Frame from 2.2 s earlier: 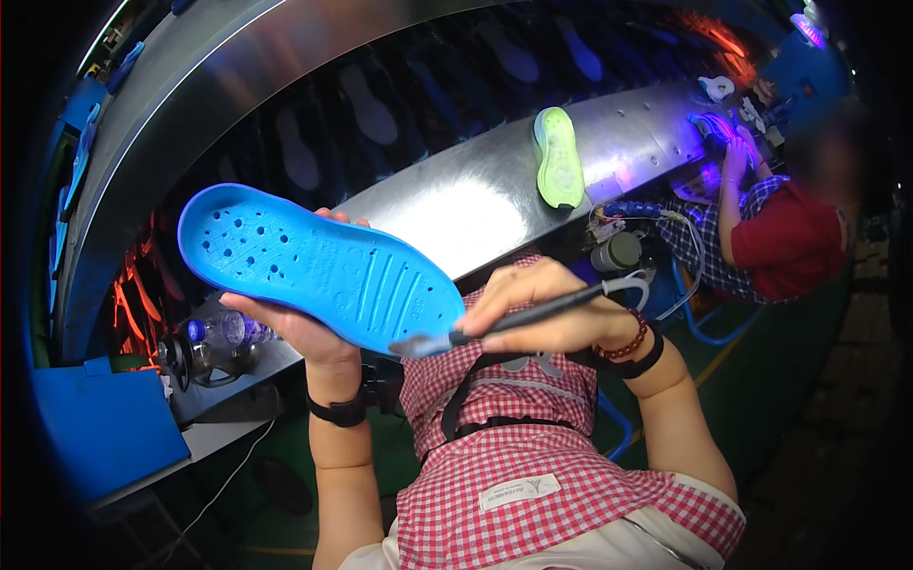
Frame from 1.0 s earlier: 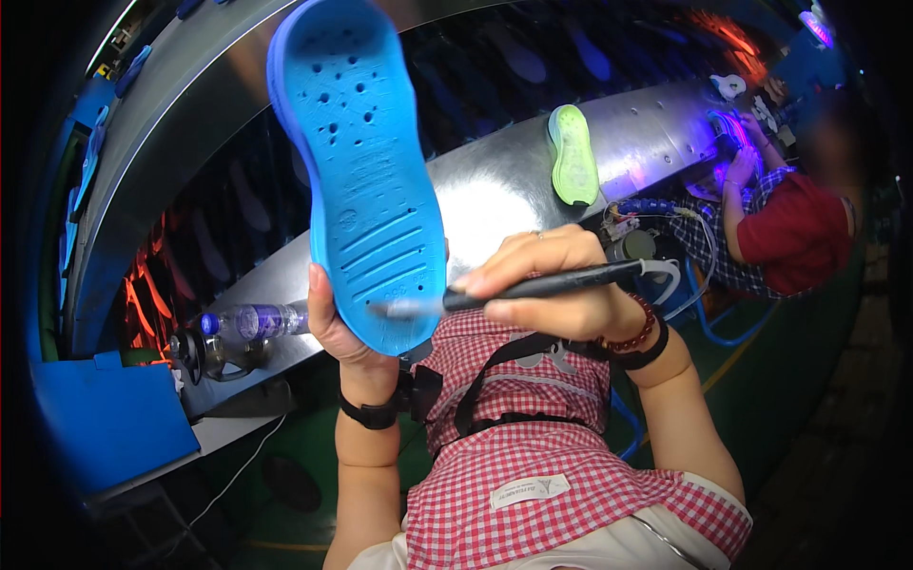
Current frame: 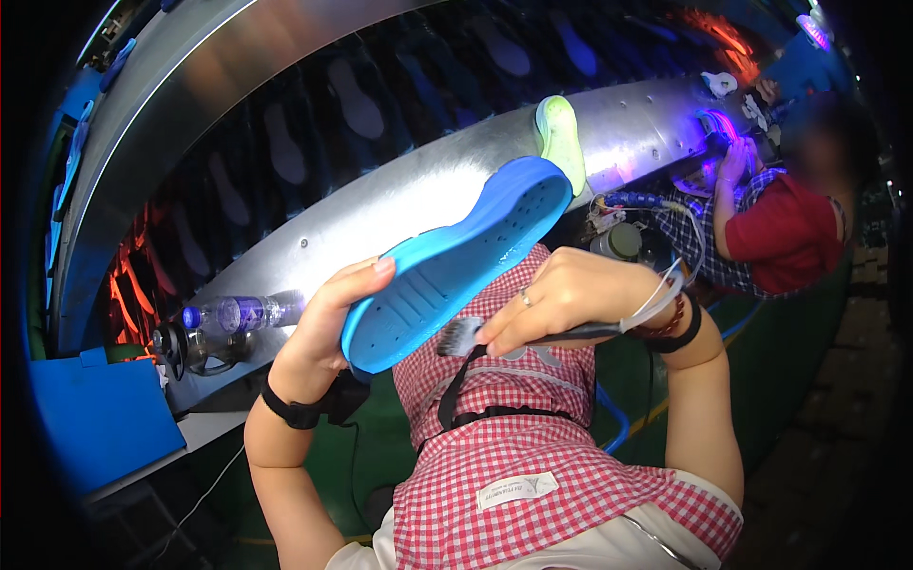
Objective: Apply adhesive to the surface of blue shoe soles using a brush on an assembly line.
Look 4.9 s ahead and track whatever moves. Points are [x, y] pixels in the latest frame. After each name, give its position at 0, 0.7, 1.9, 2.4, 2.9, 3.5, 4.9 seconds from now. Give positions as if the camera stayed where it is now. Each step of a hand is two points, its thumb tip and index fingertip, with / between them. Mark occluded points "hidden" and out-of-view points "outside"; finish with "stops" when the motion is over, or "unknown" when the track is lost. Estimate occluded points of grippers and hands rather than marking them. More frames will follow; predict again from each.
black-handled glue brush with tube: [528, 335] [541, 275] [457, 230] [501, 261] [528, 209] [529, 209] [466, 223]
blue shoe sole: [456, 264] [434, 266] [411, 245] [362, 198] hidden hidden hidden
blue shoe sole: hidden hidden outside outside outside outside [435, 281]
left hand: [386, 259]/[421, 259] [352, 276]/[388, 268] [366, 262]/[403, 243] [273, 273]/[324, 233] unknown
right hand: [524, 350]/[500, 348] [546, 292]/[525, 283] [444, 237]/[441, 208] [562, 247]/[508, 244] [569, 198]/[534, 194] [539, 219]/[529, 198] [470, 225]/[456, 213]

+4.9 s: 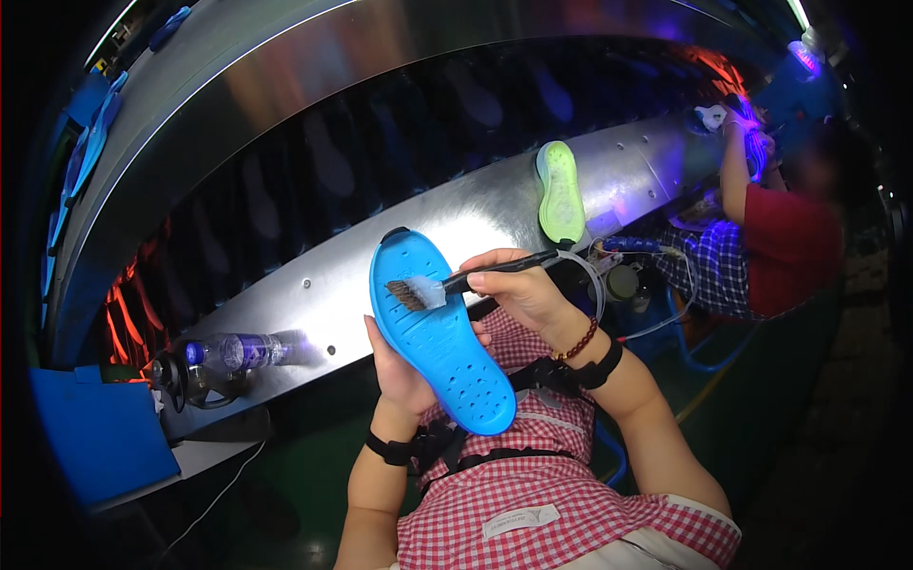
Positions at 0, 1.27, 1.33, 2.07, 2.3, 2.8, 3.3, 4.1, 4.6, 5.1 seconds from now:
black-handled glue brush with tube: [471, 279] [481, 323] [480, 355] [491, 346] [479, 377] [515, 366] [544, 359] [473, 347] [478, 372] [513, 327]
blue shoe sole: [439, 335] [403, 322] [385, 320] [328, 306] [363, 253] [464, 307] [435, 325] [404, 338] [379, 331] [336, 319]
left hand: [359, 320]/[454, 297] [316, 328]/[392, 277] [305, 333]/[380, 276] [245, 344]/[314, 255] [312, 347]/[371, 289] [381, 339]/[432, 307] [341, 353]/[395, 331] [319, 326]/[377, 281] [279, 337]/[350, 262] [220, 348]/[279, 250]
right hand: [475, 281]/[461, 268] [472, 359]/[451, 339] [475, 374]/[453, 353] [490, 372]/[471, 354] [479, 394]/[456, 378] [520, 388]/[500, 380] [554, 383]/[531, 376] [463, 364]/[448, 342] [469, 395]/[449, 377] [505, 348]/[489, 324]

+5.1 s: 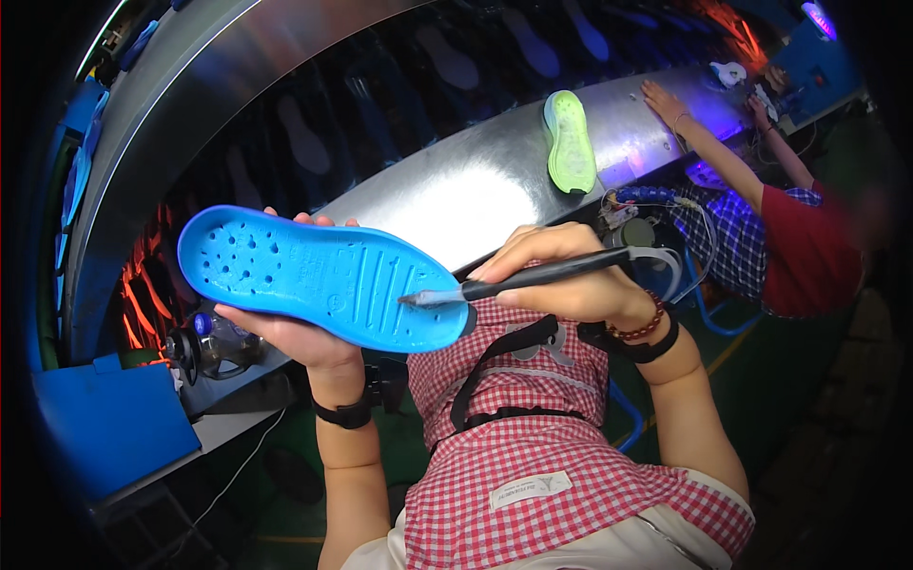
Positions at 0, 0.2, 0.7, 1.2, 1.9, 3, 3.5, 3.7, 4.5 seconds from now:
black-handled glue brush with tube: [511, 281] [518, 320] [495, 324] [492, 312] [531, 347] [576, 271] [499, 309] [495, 315] [492, 219]
blue shoe sole: [325, 279] [315, 277] [348, 203] [340, 187] [474, 256] [442, 275] [448, 232] [448, 233] [434, 245]
left hand: [217, 319]/[268, 215] [205, 322]/[264, 208] [301, 283]/[356, 216] [289, 277]/[348, 204] [400, 259]/[442, 254] [384, 286]/[412, 284] [378, 260]/[425, 247] [383, 263]/[427, 249] [389, 259]/[426, 243]
right hand: [503, 304]/[485, 278] [519, 347]/[497, 329] [490, 346]/[471, 323] [480, 340]/[456, 317] [528, 365]/[505, 363] [571, 290]/[543, 277] [496, 315]/[481, 303] [502, 320]/[483, 310] [485, 226]/[477, 209]

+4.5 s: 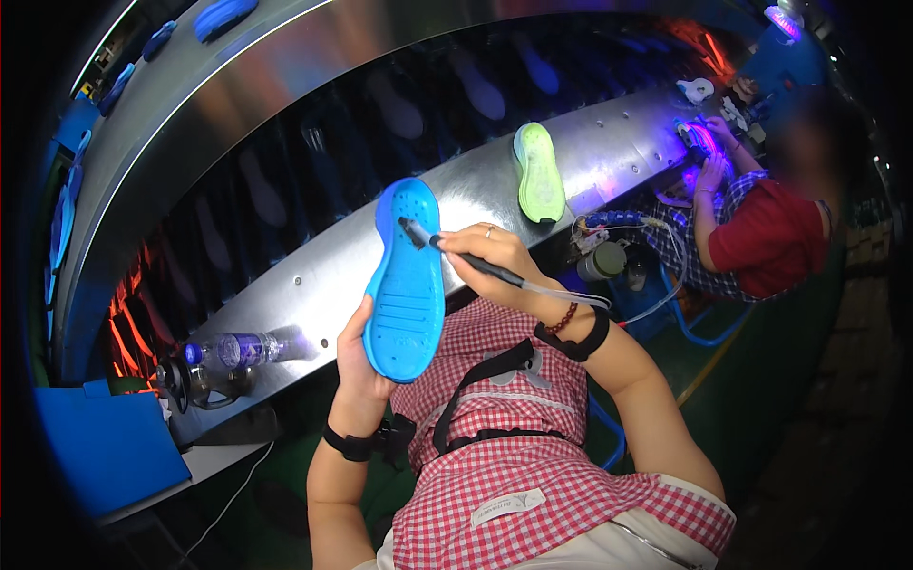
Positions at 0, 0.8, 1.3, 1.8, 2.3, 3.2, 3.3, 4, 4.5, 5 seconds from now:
black-handled glue brush with tube: [461, 254] [444, 329] [516, 237] [521, 228] [534, 229] [414, 264] [407, 304] [443, 304] [472, 374] [453, 333]
blue shoe sole: [407, 279] [371, 277] [50, 184] [56, 183] hidden hidden hidden hidden hidden hidden
blue shoe sole: [224, 16] [224, 16] [224, 16] outside [153, 132] [416, 313] [401, 305] [378, 312] [302, 322] [288, 292]
left hand: [365, 294]/[399, 278] [318, 301]/[353, 280] [53, 259]/[61, 205] [207, 37]/[166, 24] [141, 232]/[157, 207] [342, 303]/[407, 267] [334, 304]/[384, 270] [297, 318]/[359, 269] [230, 366]/[274, 275] [244, 359]/[300, 261]
right hand: [454, 260]/[446, 244] [450, 316]/[421, 321] [571, 212]/[531, 219] [537, 239]/[527, 215] [543, 227]/[531, 214] [398, 278]/[390, 262] [399, 316]/[386, 296] [431, 322]/[415, 303] [475, 395]/[454, 384] [454, 343]/[435, 326]

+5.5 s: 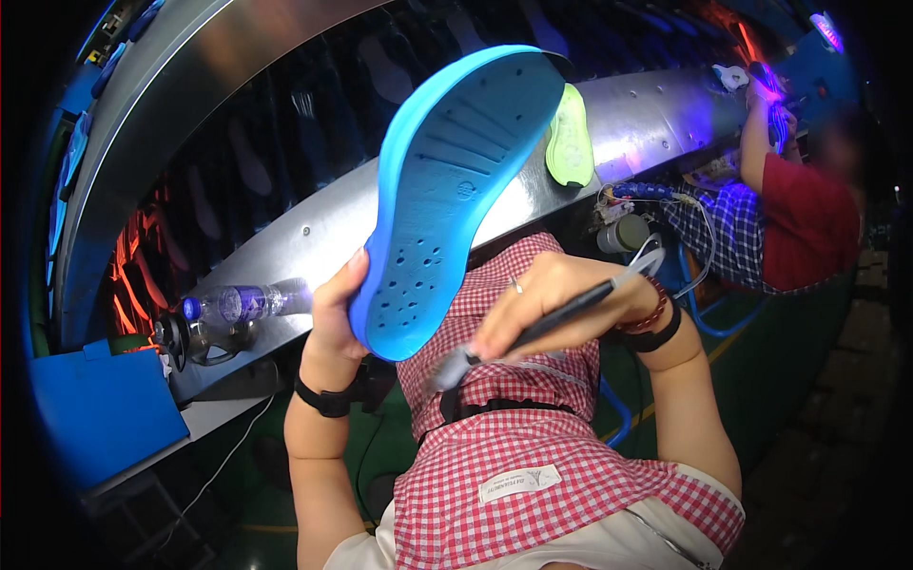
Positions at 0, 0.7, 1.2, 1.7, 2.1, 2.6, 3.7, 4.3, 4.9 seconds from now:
black-handled glue brush with tube: [521, 335] [544, 291] [530, 284] [479, 244] [498, 328] [483, 296] [469, 321] [481, 312] [520, 316]
blue shoe sole: [445, 197] [432, 256] [399, 259] [417, 273] [357, 257] [341, 255] [340, 174] [369, 174] [459, 263]
left hand: [349, 256]/[405, 229] [331, 284]/[385, 266] [275, 307]/[325, 277] [334, 249]/[415, 213] [277, 264]/[336, 205] [247, 272]/[310, 192] [283, 266]/[343, 198] [291, 252]/[342, 207] [400, 242]/[445, 249]
right hand: [519, 366]/[491, 357] [544, 316]/[522, 305] [531, 310]/[515, 295] [465, 257]/[454, 241] [491, 343]/[476, 331] [475, 309]/[459, 287] [462, 339]/[440, 319] [477, 325]/[454, 305] [522, 335]/[501, 332]

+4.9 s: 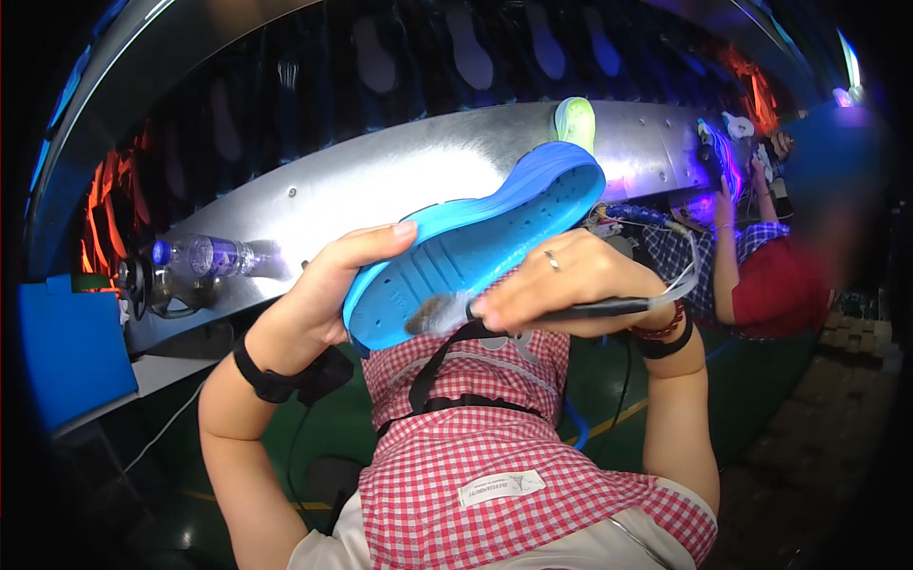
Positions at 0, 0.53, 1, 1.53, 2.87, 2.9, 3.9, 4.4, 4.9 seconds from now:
black-handled glue brush with tube: [525, 311] [565, 304] [512, 249] [588, 251] [593, 216] [597, 217] [466, 184] [492, 306] [486, 266]
blue shoe sole: [474, 245] [464, 258] [470, 213] [393, 148] hidden hidden hidden hidden hidden
blue shoe sole: hidden hidden hidden outside outside outside [435, 258] [390, 236] [408, 243]
left hand: [412, 214]/[449, 231] [400, 239]/[428, 255] [393, 218]/[437, 216] [269, 209]/[332, 178] outside outside [345, 224]/[437, 205] [311, 214]/[385, 189] [297, 225]/[396, 183]
right hand: [524, 330]/[503, 324] [566, 313]/[539, 306] [515, 261]/[499, 239] [600, 258]/[586, 237] [596, 222]/[593, 203] [597, 224]/[596, 203] [460, 185]/[450, 171] [482, 319]/[462, 306] [471, 279]/[462, 252]

